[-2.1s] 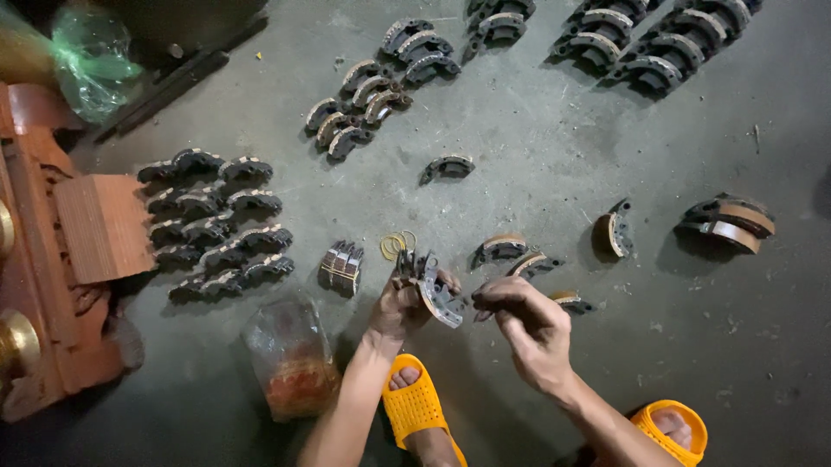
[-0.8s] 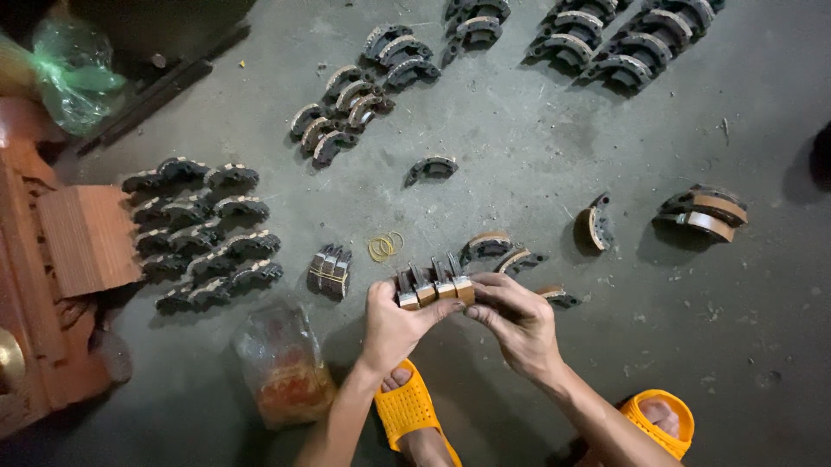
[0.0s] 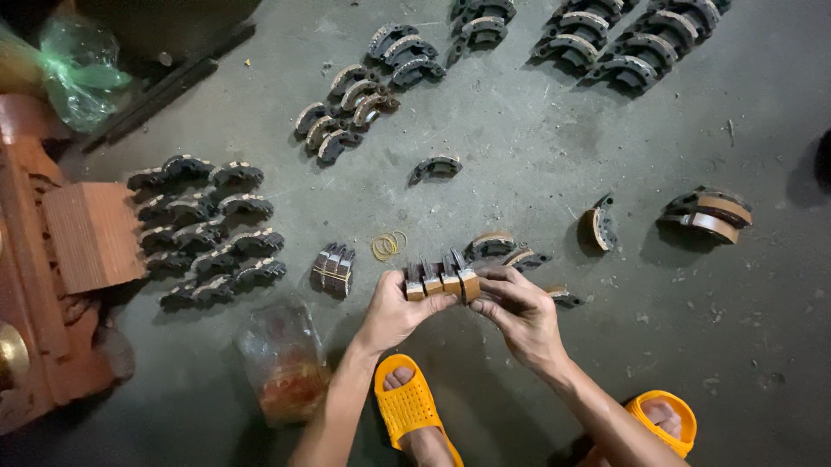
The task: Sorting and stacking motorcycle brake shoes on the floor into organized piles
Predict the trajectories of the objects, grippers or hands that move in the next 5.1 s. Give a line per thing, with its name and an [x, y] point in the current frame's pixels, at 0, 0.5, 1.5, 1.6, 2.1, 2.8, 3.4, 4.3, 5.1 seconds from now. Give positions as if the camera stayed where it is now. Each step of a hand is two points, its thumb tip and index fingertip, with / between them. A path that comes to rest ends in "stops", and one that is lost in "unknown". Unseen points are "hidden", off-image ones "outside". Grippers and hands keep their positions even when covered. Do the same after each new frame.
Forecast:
stack of tan-lined brake shoes: [451, 282] [447, 278] [421, 281] [420, 281] [422, 280] [424, 280] [440, 267] [460, 243] [462, 249]
curved brake shoe: [414, 284] [416, 290] [385, 302] [383, 302] [385, 301] [388, 300] [406, 259] [425, 225] [425, 225]
left hand: [459, 305]/[454, 285] [436, 255]/[439, 264] [397, 257]/[412, 262] [394, 258]/[409, 263] [392, 260]/[410, 262] [398, 258]/[415, 259] [443, 260]/[439, 267] [486, 259]/[470, 272] [476, 244]/[474, 244]
right hand: [470, 305]/[470, 288] [468, 275]/[467, 261] [447, 263]/[440, 258] [449, 262]/[440, 257] [448, 261]/[440, 258] [450, 262]/[444, 258] [462, 268]/[470, 245] [466, 270]/[486, 224] [457, 293]/[488, 231]

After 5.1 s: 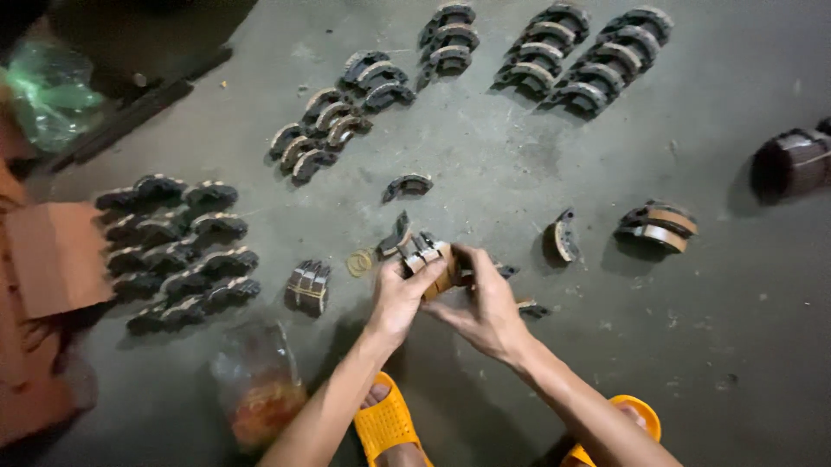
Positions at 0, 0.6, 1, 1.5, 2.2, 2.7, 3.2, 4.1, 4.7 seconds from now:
stack of tan-lined brake shoes: [430, 263] [517, 177] [527, 168] stops
curved brake shoe: [395, 236] [395, 236] [399, 234] [419, 250] [419, 256] [403, 249] [404, 259] [434, 266] [422, 254]
curved brake shoe: [531, 309] [531, 309] [531, 309] [517, 311] [477, 258] [468, 241] [461, 210] stops
curved brake shoe: [562, 236] [562, 236] [562, 236] [562, 236] [562, 236] [562, 236] [528, 235] [452, 258] [434, 259]
left hand: [444, 257]/[442, 259] [386, 255]/[378, 241] [404, 254]/[393, 240] [396, 259]/[410, 232] [443, 291]/[426, 270] [406, 253]/[401, 254] [392, 251]/[411, 252] [422, 249]/[435, 264] [431, 261]/[437, 247]
right hand: [426, 306]/[454, 246] [554, 178]/[533, 153] [546, 186]/[561, 142] [521, 318]/[516, 315] [468, 279]/[480, 245] [457, 255]/[463, 240] [519, 234]/[528, 218] [465, 257]/[458, 258] [442, 279]/[440, 264]

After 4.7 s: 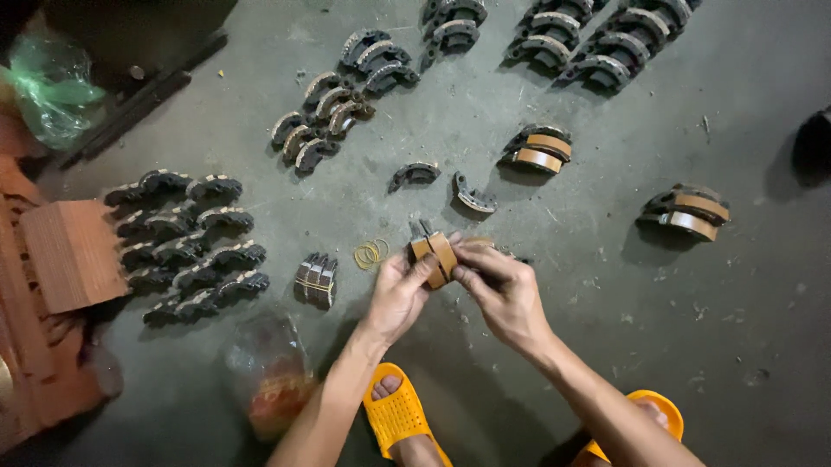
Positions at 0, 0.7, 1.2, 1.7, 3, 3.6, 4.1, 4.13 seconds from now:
curved brake shoe: [426, 259] [421, 260] [404, 249] [408, 247] [388, 258] [384, 251] stops
curved brake shoe: [471, 198] [471, 198] [471, 198] [471, 198] [432, 245] [425, 247] stops
curved brake shoe: [443, 253] [435, 256] [420, 244] [423, 241] [404, 253] [399, 250] stops
curved brake shoe: [474, 251] [474, 251] [485, 239] [445, 243] [418, 250] [413, 247] stops
curved brake shoe: [508, 267] [508, 267] [508, 267] [508, 267] [508, 267] [502, 250] [527, 229] [524, 231]
left hand: [440, 253]/[447, 237] [456, 266]/[448, 263] [441, 254]/[431, 250] [440, 257]/[429, 258] [424, 266]/[413, 259] [438, 263]/[402, 244] [426, 267]/[408, 254] [427, 267]/[408, 255]
right hand: [452, 271]/[450, 255] [457, 290]/[449, 271] [489, 253]/[489, 243] [435, 265]/[454, 242] [426, 270]/[430, 244] [500, 268]/[496, 254] [510, 238]/[528, 231] [512, 239]/[531, 230]

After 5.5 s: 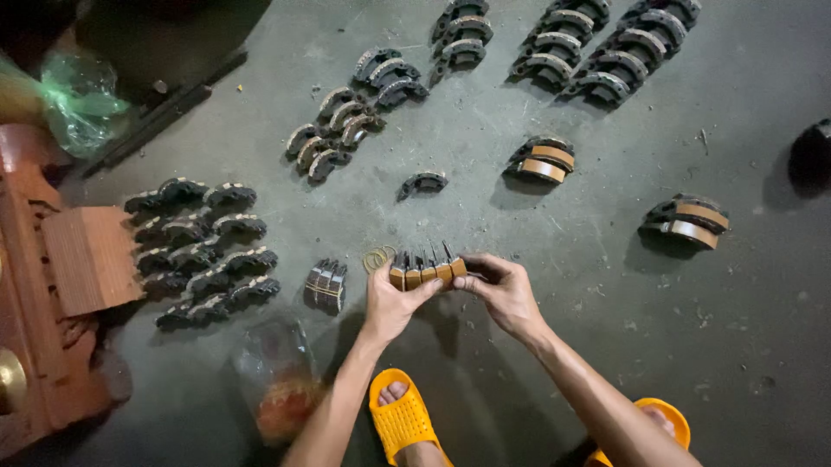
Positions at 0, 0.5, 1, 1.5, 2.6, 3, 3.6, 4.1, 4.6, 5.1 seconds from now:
curved brake shoe: [397, 274] [374, 273] [379, 268] [389, 269] [384, 272] [384, 270] [393, 267] [397, 270] [399, 268] [408, 270]
curved brake shoe: [443, 269] [416, 264] [421, 260] [437, 263] [432, 269] [433, 268] [442, 261] [446, 264] [448, 261] [455, 263]
curved brake shoe: [413, 274] [389, 273] [394, 268] [405, 269] [401, 273] [400, 269] [410, 266] [414, 269] [416, 266] [425, 268]
curved brake shoe: [427, 270] [404, 267] [409, 263] [421, 265] [416, 269] [416, 266] [426, 262] [430, 264] [432, 262] [439, 264]
curved brake shoe: [457, 265] [464, 248] [464, 248] [464, 248] [464, 248] [477, 247] [458, 259] [460, 260] [462, 259] [469, 259]
curved brake shoe: [423, 184] [423, 184] [460, 216] [452, 258] [480, 215] [493, 210] stops
left hand: [441, 288]/[425, 267] [420, 284]/[402, 271] [421, 276]/[403, 265] [435, 282]/[418, 264] [433, 285]/[414, 268] [432, 278]/[412, 264] [436, 278]/[417, 260] [433, 285]/[418, 264] [441, 282]/[429, 268] [453, 283]/[439, 269]
right hand: [446, 283]/[452, 260] [436, 191]/[438, 172] [451, 243]/[473, 224] [438, 290]/[458, 260] [482, 229]/[484, 220] [475, 262]/[481, 235] [453, 279]/[456, 253] [450, 283]/[457, 257] [445, 284]/[457, 258] [444, 289]/[464, 256]

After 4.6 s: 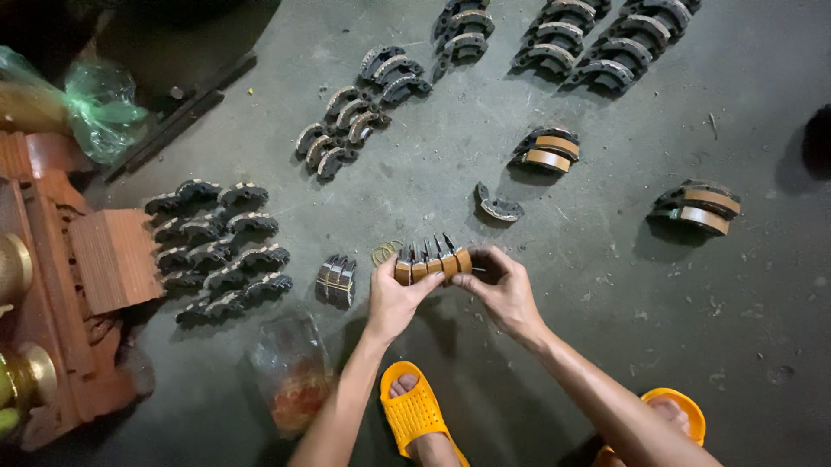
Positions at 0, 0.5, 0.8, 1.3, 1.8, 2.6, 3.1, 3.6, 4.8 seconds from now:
curved brake shoe: [449, 261] [456, 262] [469, 255] [472, 254] hidden hidden hidden hidden [480, 254]
curved brake shoe: [419, 266] [428, 268] [422, 264] [414, 264] [432, 265] [436, 259] [464, 255] [432, 264] [435, 272]
curved brake shoe: [435, 262] [442, 264] [437, 258] [428, 258] [447, 259] [452, 255] [480, 252] [445, 261] [456, 264]
curved brake shoe: [464, 258] [470, 258] [482, 247] [490, 243] hidden hidden hidden [490, 246] [490, 246]
left hand: [445, 282]/[432, 268] [456, 282]/[442, 269] [447, 275]/[433, 266] [443, 277]/[426, 268] [408, 249]/[428, 255] [404, 255]/[422, 249] [384, 271]/[437, 249] [423, 275]/[424, 252] [427, 276]/[425, 264]
right hand: [448, 283]/[460, 257] [448, 288]/[467, 256] [471, 271]/[482, 242] [476, 266]/[478, 242] [456, 251]/[454, 247] [423, 295]/[445, 239] [454, 290]/[473, 238] [447, 288]/[449, 248] [461, 299]/[468, 283]

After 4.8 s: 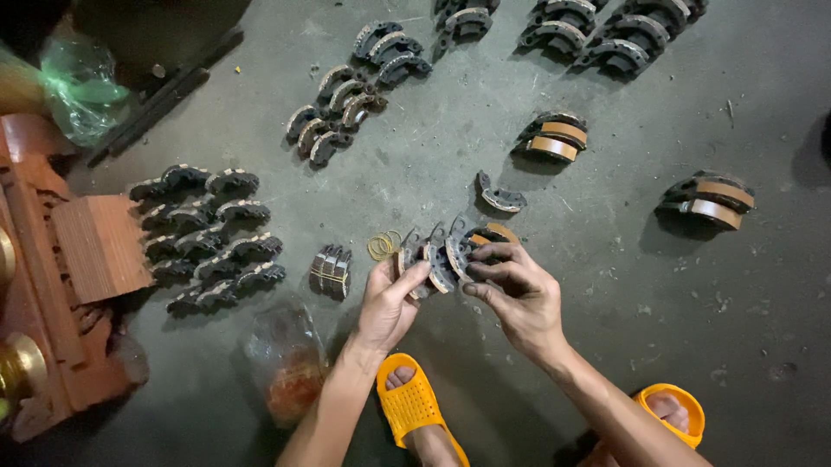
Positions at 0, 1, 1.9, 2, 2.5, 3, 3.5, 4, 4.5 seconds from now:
curved brake shoe: [409, 263] [416, 261] [376, 265] [377, 260] [378, 260] [387, 260] [408, 258] [421, 250] [415, 251]
curved brake shoe: [482, 241] [482, 241] [474, 245] [468, 256] [486, 266] [455, 289] [443, 282] [404, 268] [398, 268]
curved brake shoe: [436, 261] [442, 264] [395, 253] [398, 248] [398, 248] [406, 249] [427, 242] [441, 239] [434, 240]
curved brake shoe: [458, 253] [463, 257] [415, 241] [419, 237] [419, 237] [426, 236] [452, 240] [468, 235] [463, 235]
left hand: [427, 265]/[425, 252] [439, 275]/[433, 256] [342, 245]/[377, 229] [342, 242]/[382, 226] [336, 247]/[375, 225] [347, 252]/[395, 224] [357, 258]/[404, 233] [365, 250]/[424, 251] [381, 251]/[413, 247]
right hand: [463, 289]/[470, 273] [464, 290]/[472, 275] [492, 296]/[490, 247] [493, 281]/[491, 262] [515, 265]/[506, 254] [461, 320]/[476, 265] [452, 316]/[455, 288] [410, 304]/[411, 293] [408, 309]/[404, 289]

